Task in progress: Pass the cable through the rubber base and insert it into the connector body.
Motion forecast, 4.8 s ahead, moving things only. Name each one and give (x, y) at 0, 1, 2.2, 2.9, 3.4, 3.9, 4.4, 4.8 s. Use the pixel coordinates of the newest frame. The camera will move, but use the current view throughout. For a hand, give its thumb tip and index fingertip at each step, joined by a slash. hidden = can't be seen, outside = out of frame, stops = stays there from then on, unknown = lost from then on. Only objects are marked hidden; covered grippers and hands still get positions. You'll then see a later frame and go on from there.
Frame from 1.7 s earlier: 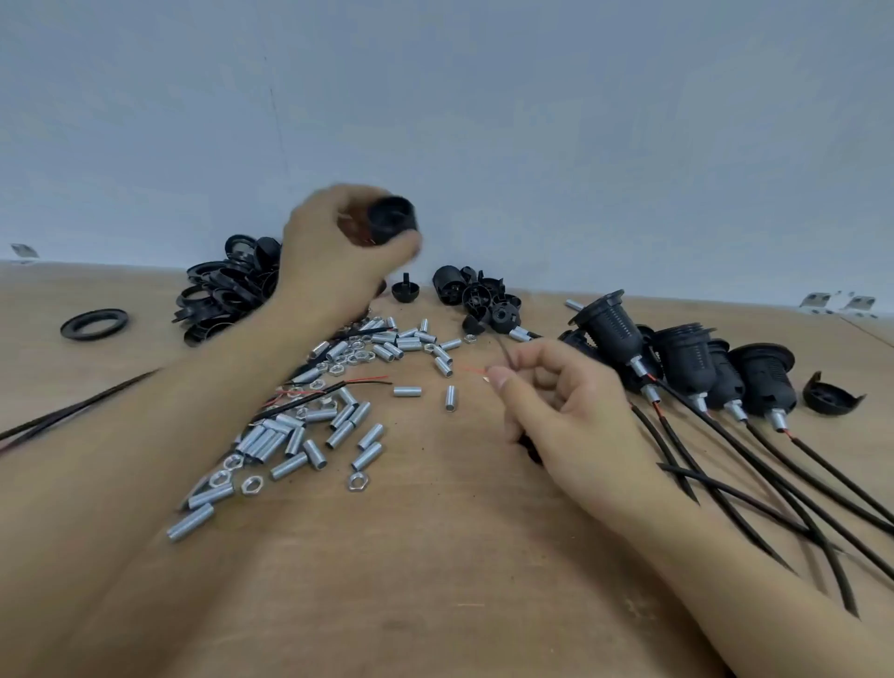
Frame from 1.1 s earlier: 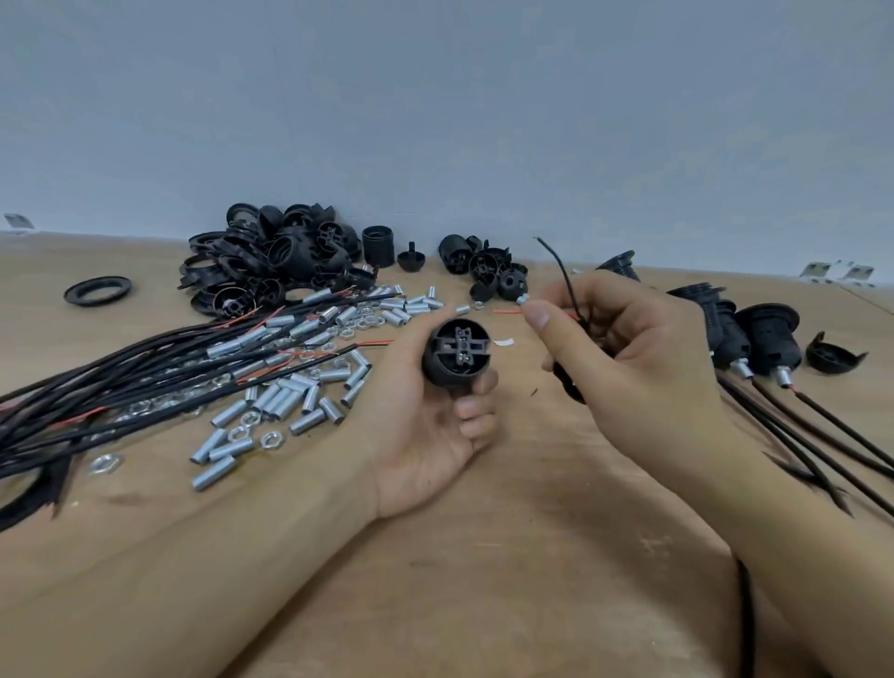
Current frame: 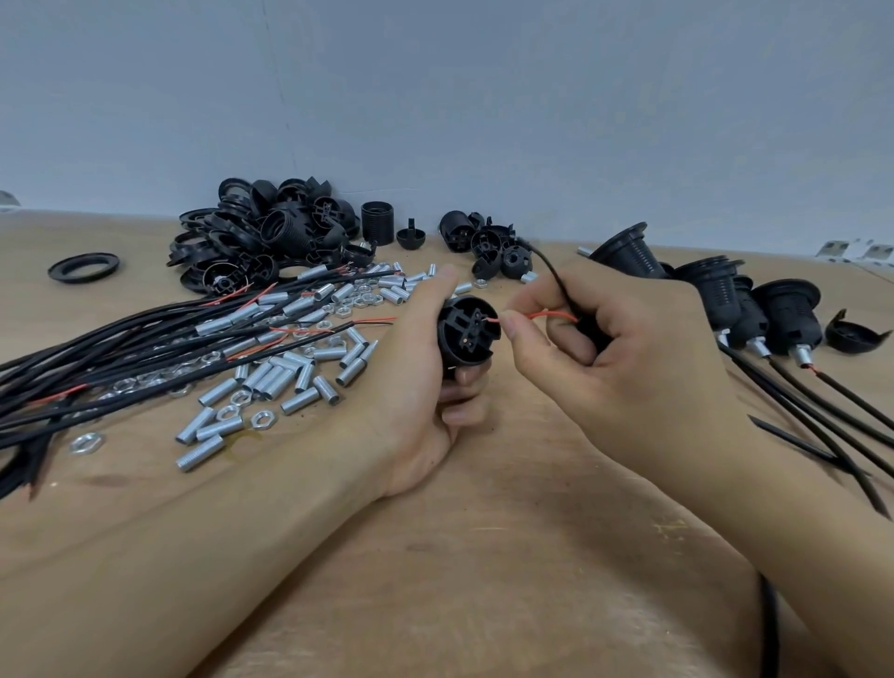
black domed base cap with metal stem: (592, 330) (588, 348) (579, 361) (595, 361) (596, 361) (573, 372) (572, 363) (581, 376)
black cable with red and black leads: (573, 312) (573, 332) (526, 318) (554, 338) (552, 335) (537, 346) (664, 407) (783, 463)
left hand: (459, 269)/(474, 339) (465, 284)/(468, 343) (466, 273)/(486, 337) (470, 278)/(483, 347) (473, 281)/(477, 343) (462, 284)/(471, 343) (455, 264)/(478, 325) (456, 267)/(469, 328)
right hand: (510, 315)/(520, 332) (499, 315)/(501, 327) (528, 277)/(512, 242) (513, 325)/(508, 340) (519, 320)/(516, 345) (495, 336)/(497, 347) (499, 339)/(497, 330) (566, 394)/(534, 333)

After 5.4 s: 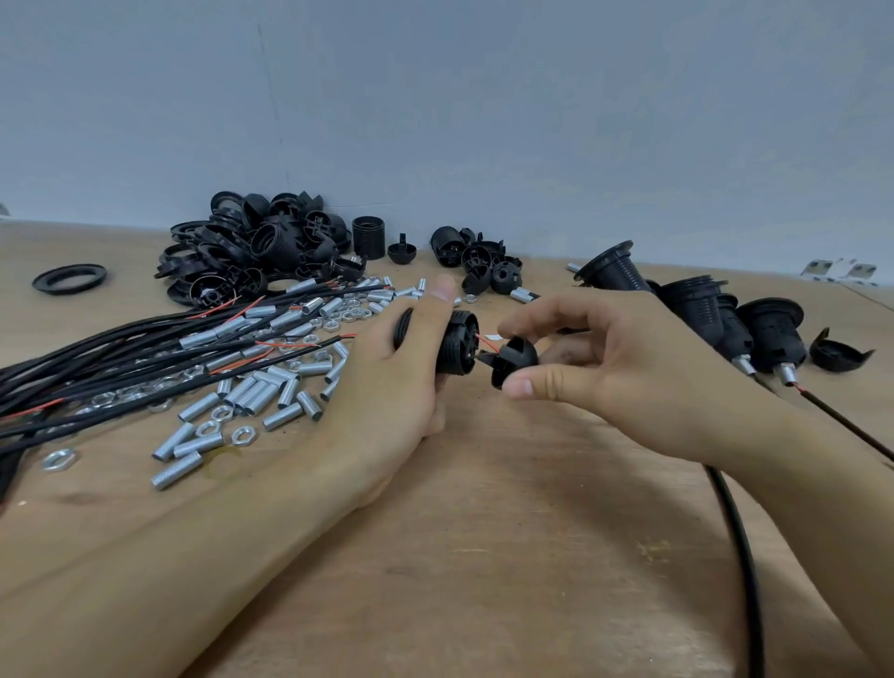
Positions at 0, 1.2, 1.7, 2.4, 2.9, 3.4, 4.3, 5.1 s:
black threaded socket body: (444, 341) (453, 343) (426, 398) (429, 398) (460, 356) (475, 345) (469, 353) (469, 357)
black domed base cap with metal stem: (513, 363) (510, 348) (480, 400) (471, 401) (510, 362) (521, 354) (516, 361) (514, 364)
left hand: (453, 272)/(439, 347) (347, 233)/(466, 263) (339, 273)/(481, 271) (385, 267)/(472, 288) (374, 277)/(368, 295) (378, 316)/(368, 301) (267, 294)/(246, 278) (223, 256)/(217, 252)
right hand: (496, 392)/(495, 335) (507, 369)/(471, 319) (467, 438)/(438, 381) (446, 431)/(417, 370) (476, 375)/(486, 344) (489, 358)/(497, 330) (486, 368)/(492, 339) (483, 372)/(490, 342)

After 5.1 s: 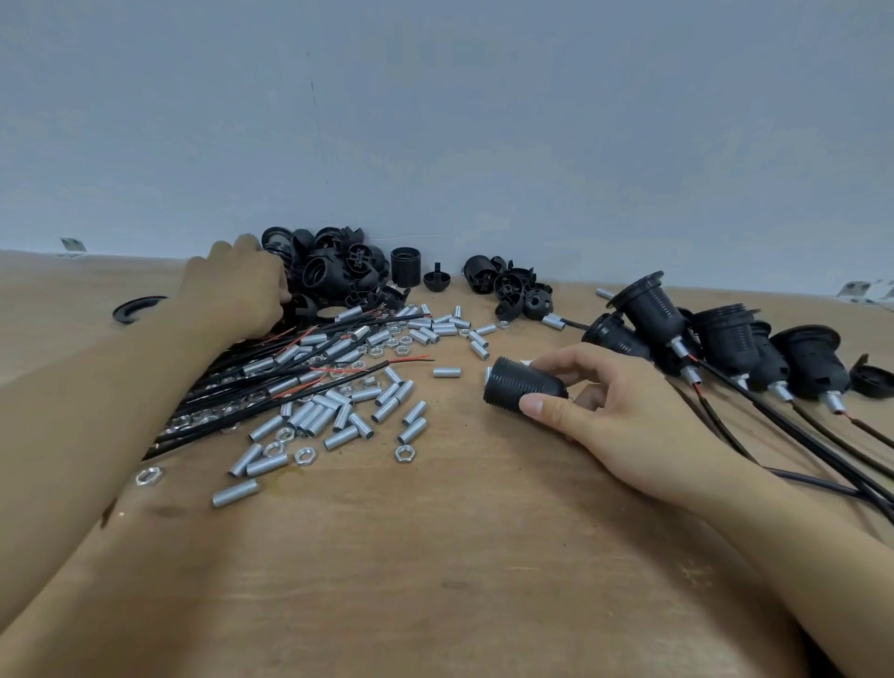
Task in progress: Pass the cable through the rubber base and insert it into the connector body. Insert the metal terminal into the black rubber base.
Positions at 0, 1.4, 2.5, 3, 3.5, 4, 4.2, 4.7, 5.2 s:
black threaded socket body: (513, 386) (516, 364) (533, 358) (717, 232) (671, 320) (670, 304) stops
black domed base cap with metal stem: (553, 391) (558, 364) (571, 361) (716, 265) hidden hidden hidden hidden hidden
black cable with red and black leads: hidden (820, 490) (836, 494) outside outside (777, 432) stops
black plastic shade ring: hidden (489, 357) (506, 353) (722, 203) (636, 291) hidden hidden hidden hidden
silver threaded metal tube: (487, 373) (487, 373) (487, 373) (487, 373) (487, 373) (509, 384) (518, 388) (546, 400) (543, 403)
left hand: (277, 288)/(271, 283) (494, 334)/(503, 321) (414, 278)/(471, 296) (440, 295)/(464, 295) (458, 381)/(462, 355) (463, 389)/(494, 380) (401, 347)/(422, 333) (398, 352)/(418, 350) (429, 362)/(424, 369)
right hand: (524, 399)/(529, 370) (540, 365)/(534, 341) (552, 361)/(543, 333) (712, 273)/(749, 231) (649, 310)/(638, 296) (492, 414)/(464, 371) (518, 393)/(500, 366) (549, 395)/(534, 386) (544, 397)/(542, 401)

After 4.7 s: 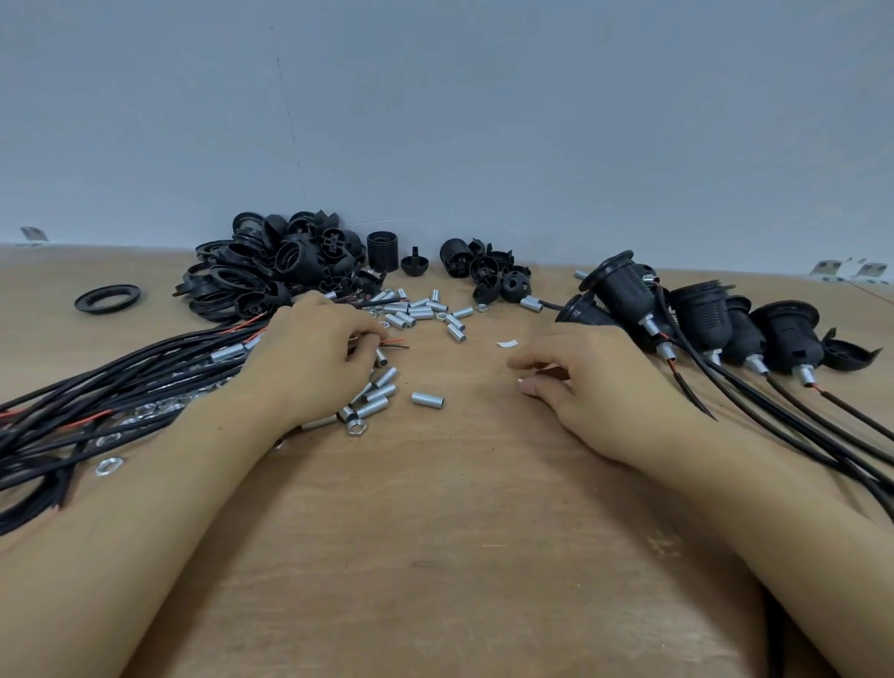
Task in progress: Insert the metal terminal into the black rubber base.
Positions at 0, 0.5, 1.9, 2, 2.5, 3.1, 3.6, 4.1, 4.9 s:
silver threaded metal tube: (522, 380) (518, 384) (521, 341) (522, 343) (515, 323) (497, 342) (497, 343) (523, 326) (516, 342)
silver hex nut: hidden hidden hidden hidden (464, 314) (489, 339) (487, 341) (512, 326) (513, 342)
left hand: (372, 336)/(393, 334) (403, 345)/(399, 352) (517, 394)/(509, 373) (521, 423)/(514, 407) (454, 318)/(463, 312) (482, 335)/(491, 322) (494, 355)/(493, 328) (443, 358)/(466, 278) (503, 374)/(512, 312)
right hand: (524, 374)/(509, 367) (518, 377)/(517, 381) (523, 344)/(520, 342) (524, 346)/(521, 343) (516, 323)/(507, 311) (501, 341)/(487, 325) (500, 339)/(502, 322) (531, 301)/(540, 298) (520, 312)/(527, 317)

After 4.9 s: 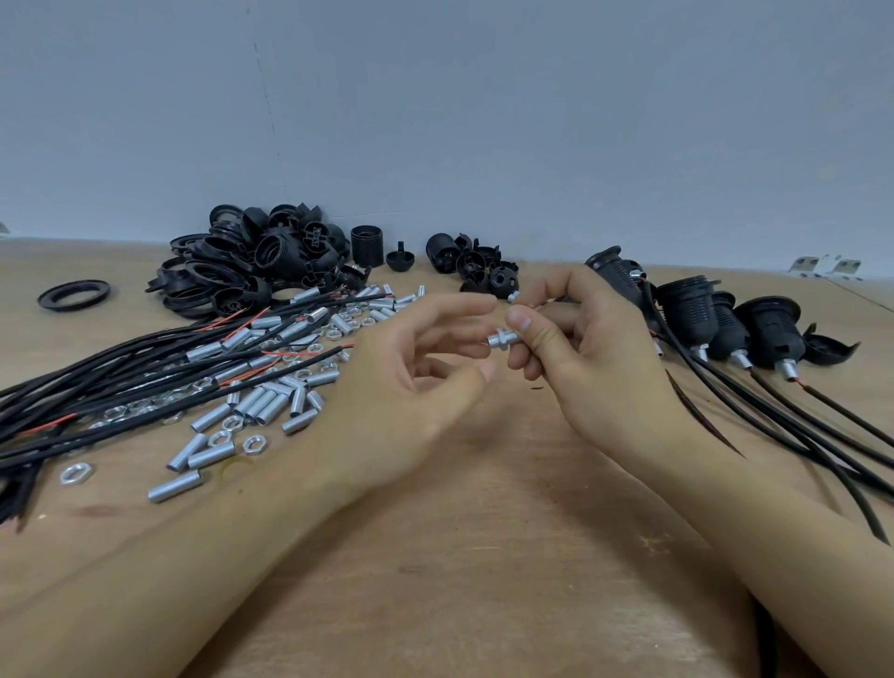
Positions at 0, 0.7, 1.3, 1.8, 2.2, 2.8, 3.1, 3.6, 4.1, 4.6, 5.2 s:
silver threaded metal tube: (504, 338) (488, 330) (543, 283) (506, 321) (506, 326) (517, 335) (513, 332) (520, 337) (530, 332) (532, 337) (535, 344)
silver hex nut: (501, 338) (488, 330) (541, 283) (506, 321) (506, 326) (518, 335) (512, 332) (517, 337) (520, 332) (523, 337) (529, 344)
black domed base cap with prongs: hidden (475, 278) (476, 302) (476, 319) (483, 331) (489, 336) (488, 334) (496, 338) (498, 334) (502, 337) (509, 345)
left hand: (491, 371)/(501, 308) (433, 327)/(451, 288) (461, 294)/(469, 310) (463, 311)/(472, 296) (469, 313)/(486, 312) (479, 344)/(494, 310) (488, 350)/(495, 306) (499, 353)/(502, 307) (492, 343)/(504, 303) (495, 348)/(507, 307) (508, 371)/(517, 318)
right hand: (509, 308)/(516, 312) (501, 329)/(495, 332) (564, 287)/(557, 289) (521, 322)/(514, 314) (517, 325)/(513, 322) (522, 311)/(523, 354) (516, 323)/(518, 339) (521, 306)/(533, 359) (550, 266)/(535, 365) (539, 282)/(535, 379) (526, 306)/(551, 381)

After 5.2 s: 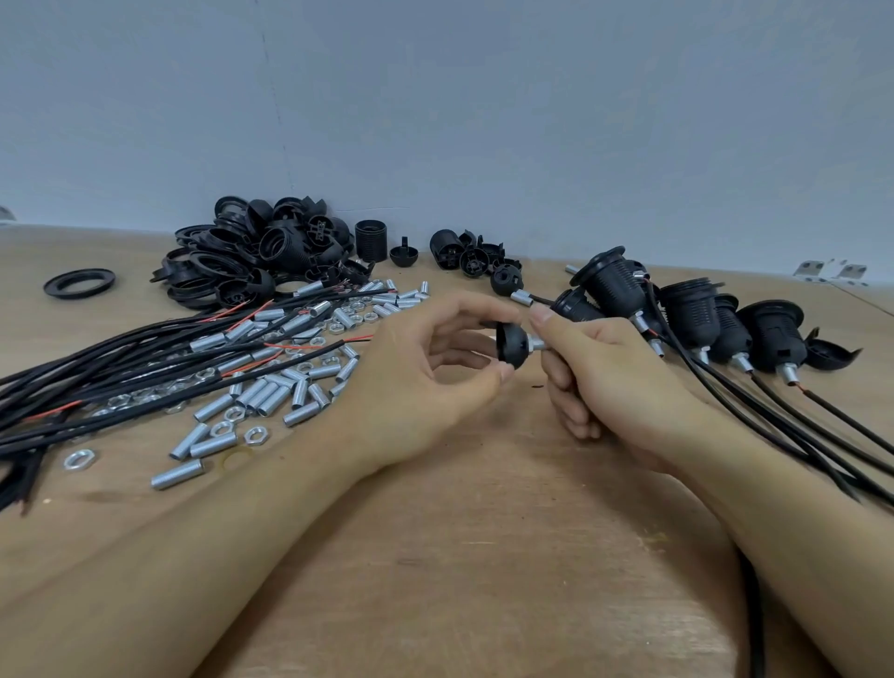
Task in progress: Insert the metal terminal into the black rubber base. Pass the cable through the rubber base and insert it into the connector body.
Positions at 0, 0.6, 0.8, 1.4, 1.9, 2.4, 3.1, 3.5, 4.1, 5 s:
silver threaded metal tube: (536, 343) (517, 327) (519, 315) (543, 313) (572, 282) (686, 239) hidden hidden (523, 329) (508, 337)
silver hex nut: (531, 343) (512, 327) (515, 316) (539, 313) (568, 282) hidden hidden hidden (520, 327) (505, 336)
black domed base cap with prongs: (511, 344) (493, 327) (496, 322) (519, 315) (548, 276) (669, 215) (565, 268) (554, 294) (496, 322) (487, 318)
black cable with red and black leads: (166, 400) (166, 400) (166, 400) (145, 412) (581, 414) (509, 283) (299, 312) (280, 316) (273, 299) (439, 279)
left hand: (509, 370)/(519, 317) (498, 352)/(493, 304) (500, 350)/(490, 292) (307, 329)/(323, 323) (541, 365)/(567, 373) (375, 310)/(375, 270) (439, 262)/(463, 257) (463, 300)/(494, 302) (474, 316)/(477, 314) (432, 239)/(463, 286)
right hand: (529, 305)/(552, 381) (516, 294)/(511, 356) (518, 300)/(536, 359) (543, 291)/(541, 351) (564, 271)/(543, 308) (679, 227)/(672, 258) (581, 285)/(592, 327) (569, 301)/(593, 344) (524, 329)/(509, 332) (502, 342)/(488, 379)

